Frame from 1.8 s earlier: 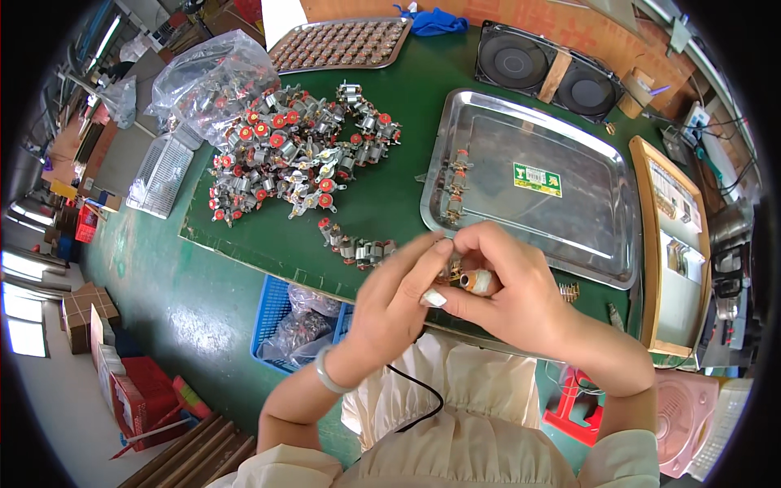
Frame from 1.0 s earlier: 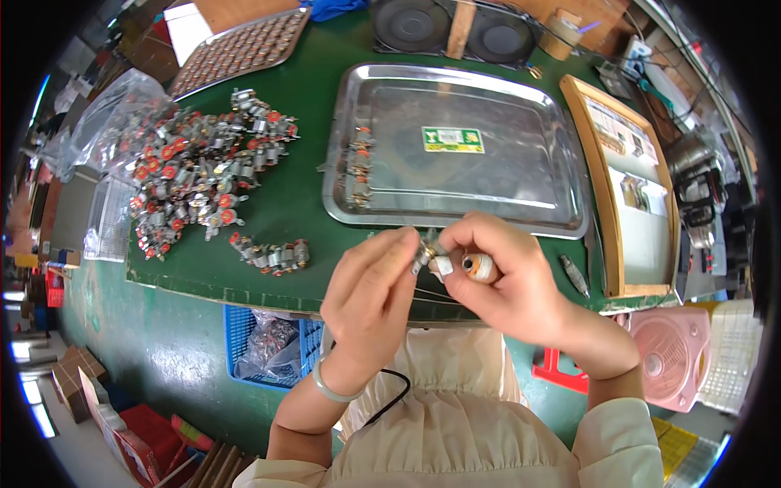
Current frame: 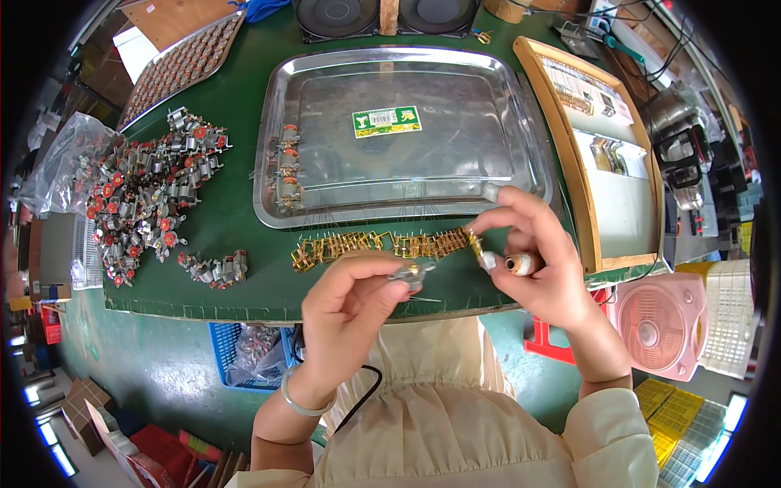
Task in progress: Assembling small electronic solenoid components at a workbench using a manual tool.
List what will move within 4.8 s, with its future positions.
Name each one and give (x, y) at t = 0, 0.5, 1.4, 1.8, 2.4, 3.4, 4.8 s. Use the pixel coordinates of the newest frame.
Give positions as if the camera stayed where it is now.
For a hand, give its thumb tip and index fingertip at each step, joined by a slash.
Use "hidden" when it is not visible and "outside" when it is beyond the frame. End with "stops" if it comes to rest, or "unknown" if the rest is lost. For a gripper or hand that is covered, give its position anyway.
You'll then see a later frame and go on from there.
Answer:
silver solenoid with red cap: (410, 277) (414, 269) (400, 271) (395, 269) (391, 270) (308, 253) (294, 251)
orange-handled screwdriver: (522, 264) (477, 248) (464, 245) (457, 244) (453, 245) (397, 294) (370, 281)
small brass frame: (476, 245) (420, 260) (405, 261) (398, 261) (393, 264) (313, 258) (298, 255)
left hand: (397, 285)/(397, 263) (403, 275)/(401, 255) (388, 273)/(387, 253) (380, 271)/(379, 251) (375, 270)/(377, 251) (293, 269)/(293, 228) (283, 267)/(277, 232)
right hand: (499, 265)/(494, 199) (440, 276)/(430, 205) (425, 272)/(420, 195) (419, 266)/(413, 195) (418, 268)/(411, 192) (396, 304)/(384, 272) (384, 293)/(367, 257)

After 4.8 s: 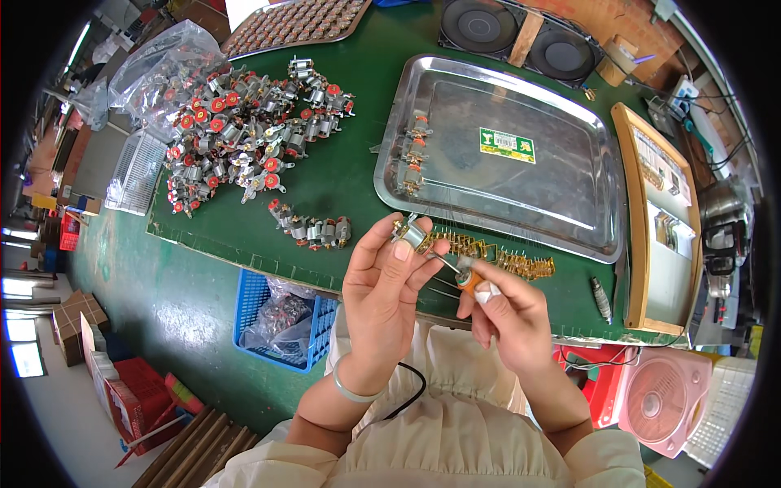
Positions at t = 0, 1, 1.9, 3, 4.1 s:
silver solenoid with red cap: (414, 235) (383, 255) (412, 288) (421, 280) (419, 284)
orange-handled screwdriver: (471, 283) (449, 305) (472, 266) (447, 237) (438, 240)
small brass frame: (420, 240) (389, 260) hidden hidden hidden
left hand: (401, 247)/(398, 213) (372, 273)/(362, 232) (409, 302)/(411, 270) (412, 295)/(415, 269) (415, 294)/(415, 268)
right hand: (482, 296)/(472, 261) (468, 295)/(451, 307) (468, 286)/(481, 212) (438, 251)/(435, 182) (455, 230)/(442, 171)

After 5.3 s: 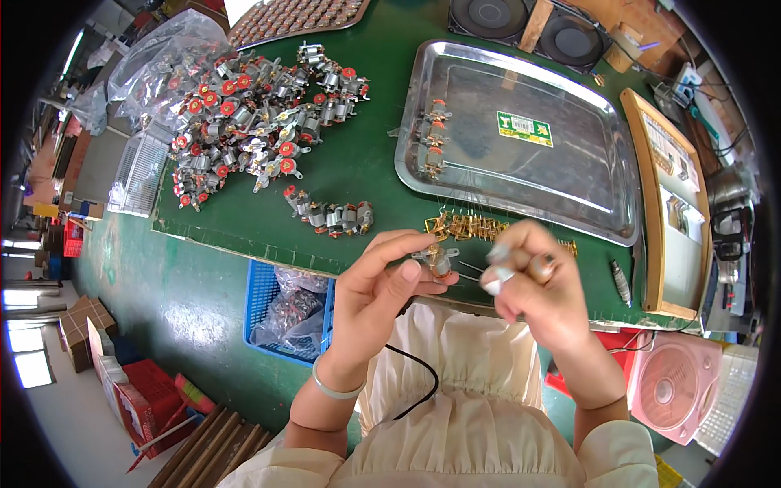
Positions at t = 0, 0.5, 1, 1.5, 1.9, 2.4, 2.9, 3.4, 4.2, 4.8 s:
silver solenoid with red cap: (438, 262) (450, 275) (448, 271) (455, 262) (455, 260) (449, 264) (490, 264) (517, 275) (482, 256) (478, 249)
orange-handled screwdriver: (538, 270) (530, 259) (507, 299) (519, 290) (519, 289) (550, 304) (602, 323) (588, 307) (558, 315) (534, 321)
metal tweezers: (471, 272) (471, 272) (471, 272) (471, 272) (471, 272) (471, 272) (471, 272) (481, 276) (493, 281) (506, 276)
small gray cylindrical tool: (621, 283) (621, 283) (621, 283) (621, 283) (621, 283) (621, 283) (586, 301) (542, 304) (612, 280) (612, 280)
small brass frame: (436, 256) (448, 268) (444, 265) (451, 260) (451, 257) (443, 258) (484, 258) (511, 269) (481, 261) (474, 254)
left hand: (416, 267)/(430, 240) (422, 262)/(446, 240) (423, 256)/(437, 246) (440, 267)/(435, 250) (437, 267)/(432, 251) (424, 262)/(429, 244) (465, 258)/(473, 245) (495, 270)/(502, 256) (463, 266)/(462, 256) (466, 269)/(462, 252)
right hand: (494, 274)/(500, 249) (483, 256)/(472, 242) (484, 276)/(462, 271) (471, 288)/(469, 264) (474, 289)/(471, 260) (518, 291)/(532, 253) (581, 311)/(599, 290) (555, 314)/(550, 303) (508, 296)/(517, 283) (518, 301)/(518, 273)

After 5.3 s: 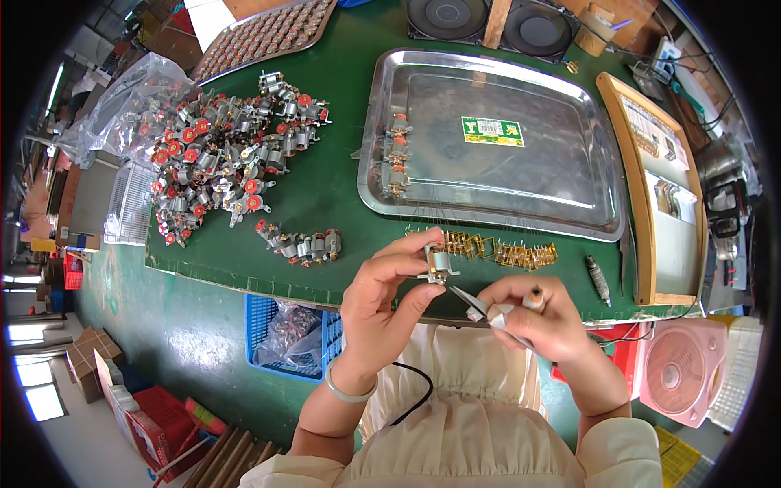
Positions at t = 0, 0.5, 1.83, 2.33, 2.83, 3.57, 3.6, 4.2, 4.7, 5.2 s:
silver solenoid with red cap: (439, 264) (435, 267) (419, 280) (404, 273) (419, 282) (426, 288) (426, 287) (388, 252) (391, 261) (407, 94)
orange-handled screwdriver: (532, 303) (497, 310) (485, 318) (506, 316) (507, 303) (513, 321) (514, 324) (463, 317) (440, 304) (426, 94)
metal tweezers: (484, 312) (469, 288) hidden (471, 300) (453, 313) (459, 319) (460, 319) (449, 294) (458, 297) (466, 300)
small brass frame: (436, 267) (432, 269) (414, 283) (400, 275) (415, 284) (422, 289) (422, 289) (385, 260) (388, 265) hidden
left hand: (440, 291)/(427, 267) (438, 293)/(419, 266) (425, 308)/(385, 281) (410, 297)/(368, 266) (421, 310)/(384, 275) (427, 317)/(396, 281) (428, 316)/(397, 281) (393, 283)/(373, 235) (399, 292)/(343, 221) (345, 269)/(318, 221)
right hand: (497, 319)/(479, 314) (474, 298)/(476, 274) (465, 296)/(451, 274) (481, 317)/(485, 301) (473, 328)/(454, 313) (473, 334)/(458, 325) (472, 332)/(459, 322) (470, 310)/(462, 290) (447, 284)/(425, 262) (432, 97)/(427, 91)

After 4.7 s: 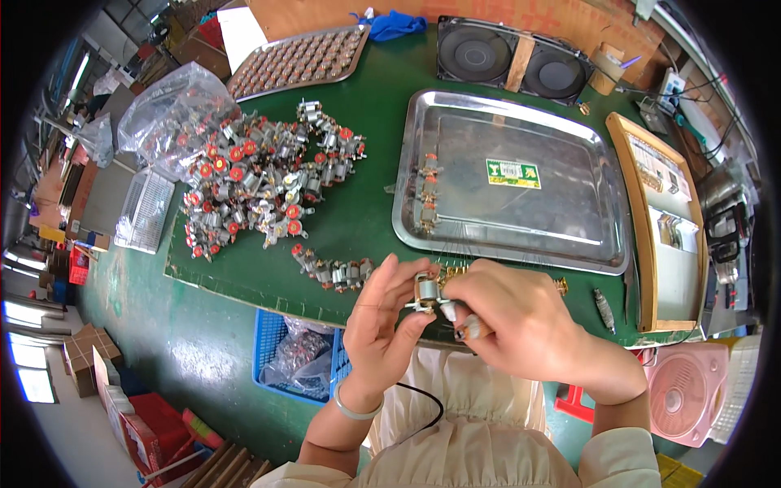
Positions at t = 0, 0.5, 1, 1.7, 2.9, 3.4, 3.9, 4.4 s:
silver solenoid with red cap: (427, 290) (438, 136) (430, 149) stops
orange-handled screwdriver: (469, 329) (454, 137) (454, 146) (486, 264) (494, 308) (523, 320) (540, 329) (583, 313)
silver solenoid with red cap: (365, 271) (366, 272) (366, 273) (369, 260) (459, 302) (470, 309) (515, 312) (470, 293)
left hand: (431, 319)/(387, 253) (381, 296)/(360, 250) (360, 291)/(361, 253) (370, 275)/(367, 242) (387, 309)/(393, 250) (462, 326)/(469, 293) (499, 314)/(507, 298) (461, 292)/(458, 261)
right hand: (474, 312)/(459, 293) (460, 140)/(455, 134) (460, 148)/(446, 135) (468, 268)/(443, 234) (469, 322)/(459, 276) (494, 320)/(490, 298) (527, 321)/(534, 302) (578, 305)/(576, 271)

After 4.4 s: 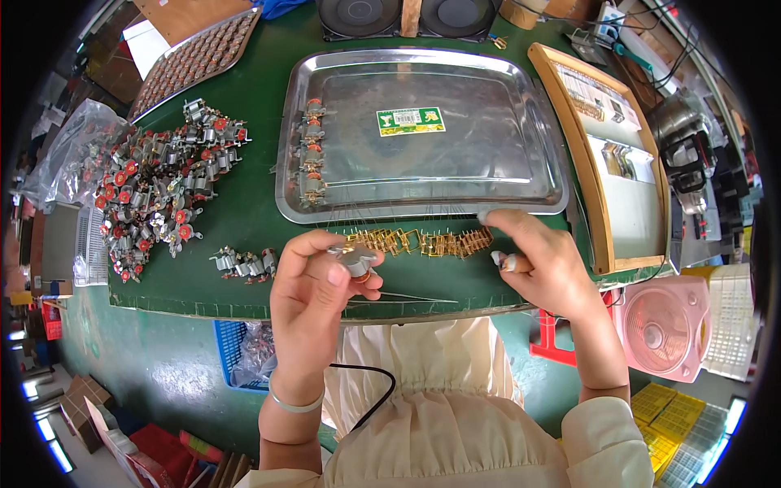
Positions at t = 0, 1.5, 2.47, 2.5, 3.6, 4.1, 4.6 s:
orange-handled screwdriver: (516, 264) (487, 257) (406, 281) (405, 280) (401, 298) (368, 253) (340, 245)
silver solenoid with red cap: (356, 264) (416, 267) (327, 237) (327, 236) (313, 263) (341, 288) (341, 288)
small brass frame: (486, 237) (422, 258) (339, 241) (339, 241) (324, 266) hidden hidden
left hand: (341, 265)/(338, 230) (401, 275)/(395, 249) (310, 249)/(309, 214) (310, 250)/(308, 215) (298, 281)/(287, 240) (340, 300)/(335, 271) (341, 301)/(335, 273)
right hand: (510, 254)/(497, 216) (446, 269)/(449, 210) (409, 289)/(403, 255) (409, 288)/(403, 252) (409, 289)/(404, 284) (384, 264)/(368, 185) (349, 261)/(330, 192)

